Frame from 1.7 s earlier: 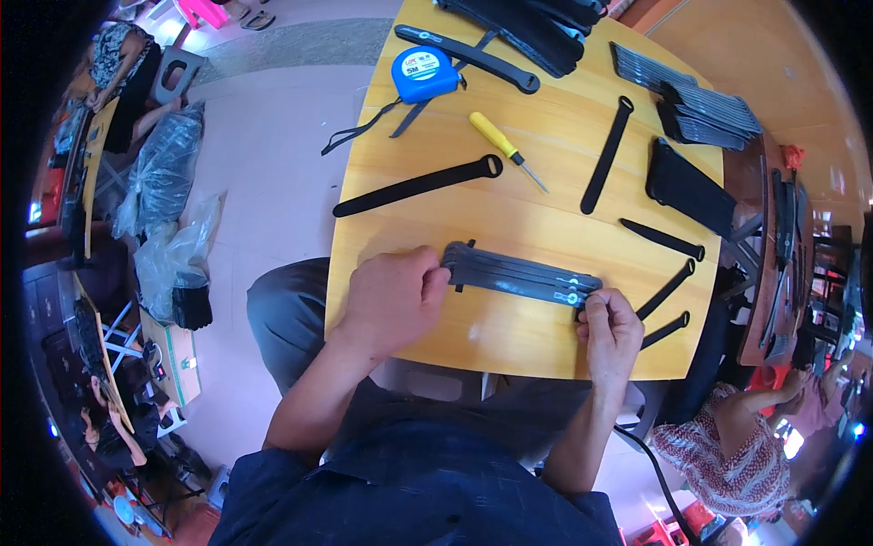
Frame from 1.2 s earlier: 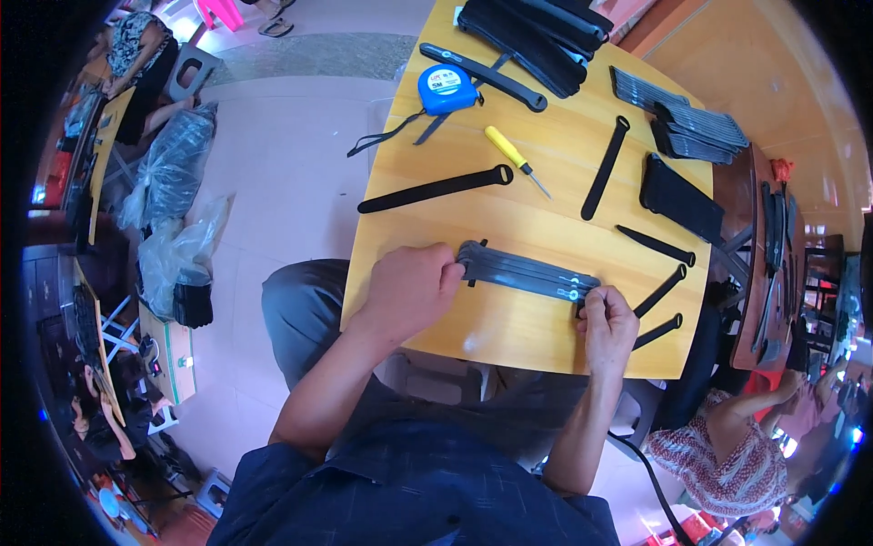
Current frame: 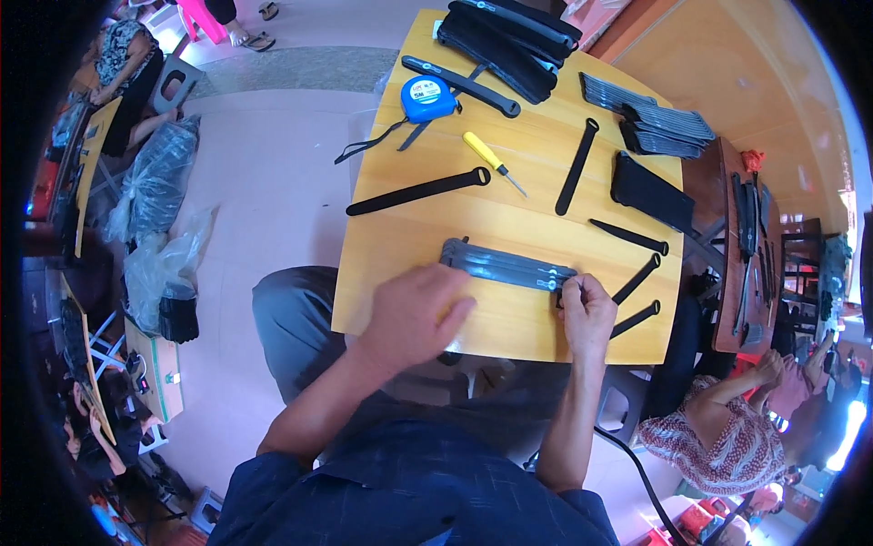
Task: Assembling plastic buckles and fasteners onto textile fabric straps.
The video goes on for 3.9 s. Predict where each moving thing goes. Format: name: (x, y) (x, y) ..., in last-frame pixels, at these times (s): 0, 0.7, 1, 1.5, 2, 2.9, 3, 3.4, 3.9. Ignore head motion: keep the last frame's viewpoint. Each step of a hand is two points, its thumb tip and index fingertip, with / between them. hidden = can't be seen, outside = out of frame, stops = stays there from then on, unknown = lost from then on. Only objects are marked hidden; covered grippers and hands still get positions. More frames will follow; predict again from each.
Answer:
left hand: (471, 306)/(465, 283) (523, 352)/(529, 289) (522, 351)/(530, 288) (458, 325)/(450, 265) (447, 329)/(439, 269) (452, 335)/(436, 272) (451, 334)/(437, 272) (507, 364)/(514, 303) (485, 325)/(487, 252)
right hand: (571, 280)/(566, 292) (573, 283)/(574, 289) (574, 290)/(583, 276) (513, 309)/(538, 270) (512, 315)/(544, 276) (513, 319)/(542, 279) (513, 317)/(542, 278) (515, 307)/(541, 270) (525, 300)/(544, 266)

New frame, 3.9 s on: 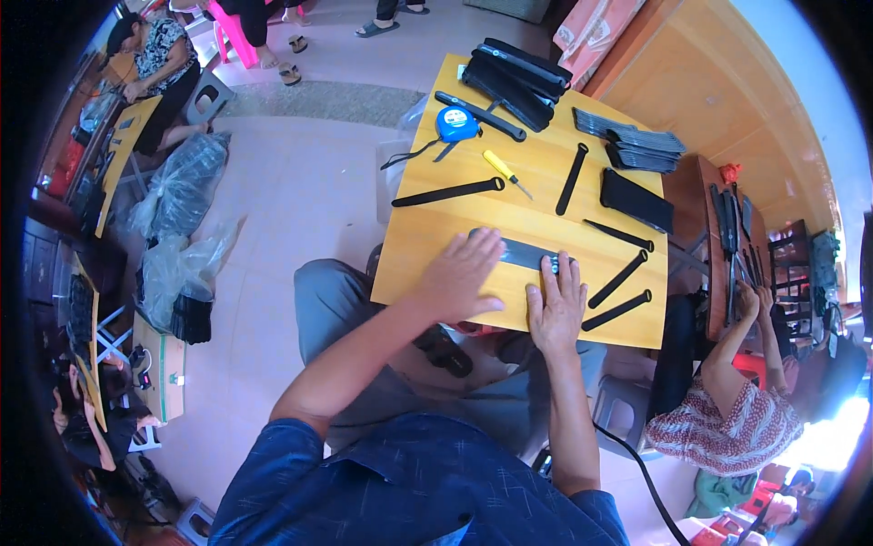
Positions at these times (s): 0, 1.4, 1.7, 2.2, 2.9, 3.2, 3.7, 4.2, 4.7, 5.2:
black hook-and-loop strap: (449, 191) (449, 191) (449, 191) (449, 191) (478, 284) (487, 317) (505, 308) (516, 289) (519, 279) (520, 278)
left hand: (501, 308)/(502, 245) (477, 294)/(479, 234) (486, 307)/(492, 253) (405, 207)/(389, 183) (452, 313)/(444, 309) (469, 353)/(459, 323) (438, 294)/(440, 291) (453, 272)/(452, 280) (459, 264)/(451, 270) (462, 257)/(452, 263)
right hand: (533, 289)/(548, 260) (529, 297)/(568, 272) (516, 293)/(553, 264) (518, 294)/(554, 265) (462, 308)/(477, 263) (501, 317)/(498, 291) (550, 309)/(531, 289) (560, 290)/(549, 290) (563, 281)/(560, 285) (565, 280)/(562, 281)

